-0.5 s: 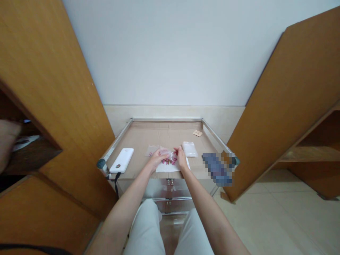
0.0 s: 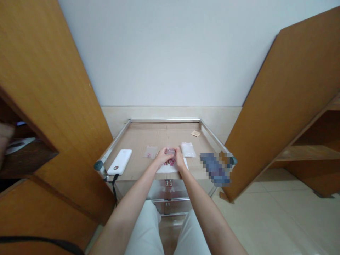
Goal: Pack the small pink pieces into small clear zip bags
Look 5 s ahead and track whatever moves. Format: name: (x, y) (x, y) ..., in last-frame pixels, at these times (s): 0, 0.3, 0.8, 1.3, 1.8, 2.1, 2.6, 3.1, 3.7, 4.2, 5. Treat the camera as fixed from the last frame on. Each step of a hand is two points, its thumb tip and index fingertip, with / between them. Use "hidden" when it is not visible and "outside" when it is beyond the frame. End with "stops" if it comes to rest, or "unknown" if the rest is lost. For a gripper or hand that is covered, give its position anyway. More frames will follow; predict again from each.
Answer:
small clear zip bag: (170, 152) (170, 153) (160, 151) (151, 154) (151, 155) (151, 156) (153, 156) (158, 152) (157, 157) (159, 157) (161, 168)
left hand: (174, 156)/(173, 150) (175, 155)/(173, 150) (164, 153)/(163, 149) (154, 157)/(155, 153) (154, 158)/(155, 154) (154, 158)/(154, 154) (153, 157)/(153, 152) (152, 156)/(154, 152) (152, 155)/(156, 154) (151, 156)/(154, 154) (157, 158)/(156, 157)

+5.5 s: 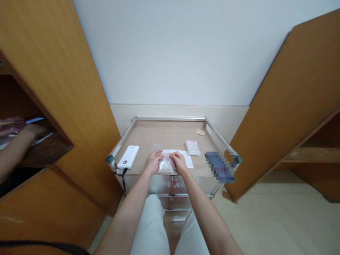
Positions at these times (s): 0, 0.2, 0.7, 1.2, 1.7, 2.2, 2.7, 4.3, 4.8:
small clear zip bag: (167, 164) (167, 163) (167, 164) (167, 166) (167, 164) (168, 164) (168, 163) hidden (191, 145)
left hand: (164, 153)/(161, 152) (164, 153)/(164, 153) (167, 156)/(167, 156) (168, 156)/(167, 158) (168, 155)/(167, 156) (167, 155)/(167, 156) (164, 153)/(165, 153) (156, 153)/(158, 155) (156, 153)/(157, 155)

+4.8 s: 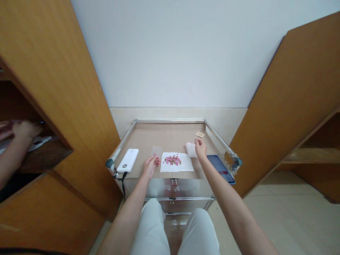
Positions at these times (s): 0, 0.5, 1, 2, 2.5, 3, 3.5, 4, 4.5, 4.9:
left hand: (157, 157)/(158, 159) (157, 157)/(158, 159) (163, 161)/(164, 163) (163, 163)/(164, 164) (156, 159)/(160, 157) (155, 153)/(157, 153) (153, 154)/(153, 153) (156, 159)/(154, 152) (157, 161)/(156, 154) (157, 158)/(159, 158)
right hand: (196, 141)/(194, 141) (182, 152)/(182, 158) (181, 153)/(181, 159) (182, 153)/(181, 159) (183, 154)/(183, 159) (183, 154)/(183, 160) (183, 154)/(182, 160) (180, 152)/(179, 158) (165, 153)/(164, 156) (159, 157)/(158, 158)

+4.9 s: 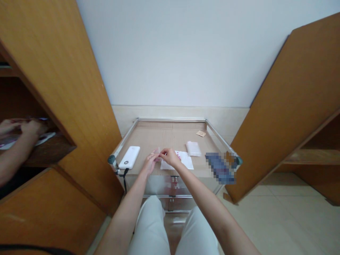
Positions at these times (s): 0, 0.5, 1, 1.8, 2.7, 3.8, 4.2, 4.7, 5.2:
left hand: (158, 155)/(160, 155) (159, 154)/(161, 154) (161, 155)/(160, 157) (160, 154)/(159, 157) (155, 154)/(153, 151) (160, 159)/(162, 151) (159, 157)/(159, 148) stops

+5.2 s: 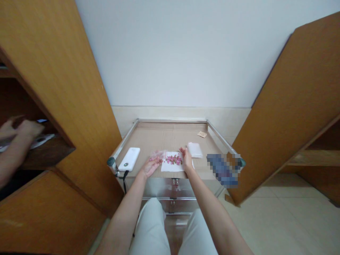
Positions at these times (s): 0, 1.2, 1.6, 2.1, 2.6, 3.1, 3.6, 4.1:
small clear zip bag: (157, 156) (176, 153) (178, 153) (178, 152) (163, 153) (158, 155) (160, 154) (165, 151)
left hand: (159, 159)/(159, 152) (181, 158)/(180, 151) (183, 159)/(181, 152) (183, 156)/(180, 150) (168, 155)/(168, 152) (162, 155)/(161, 151) (161, 156)/(161, 149) (160, 155)/(162, 150)
right hand: (185, 148)/(180, 148) (189, 148)/(181, 148) (189, 148)/(182, 148) (189, 148)/(183, 148) (189, 149)/(183, 149) (185, 149)/(179, 151) (167, 153)/(168, 157) (172, 151)/(171, 152)

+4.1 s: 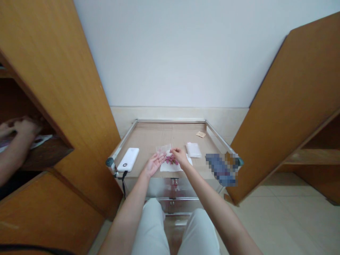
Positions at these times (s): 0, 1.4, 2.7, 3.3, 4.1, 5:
small clear zip bag: (164, 151) (166, 154) (168, 165) (168, 169) stops
left hand: (159, 155)/(161, 150) (156, 152)/(162, 151) (165, 158)/(163, 157) (168, 159)/(167, 159) stops
right hand: (171, 151)/(170, 152) (172, 150)/(173, 152) (172, 156)/(174, 161) (170, 158)/(172, 162) (170, 161)/(169, 161) (171, 159)/(173, 164)

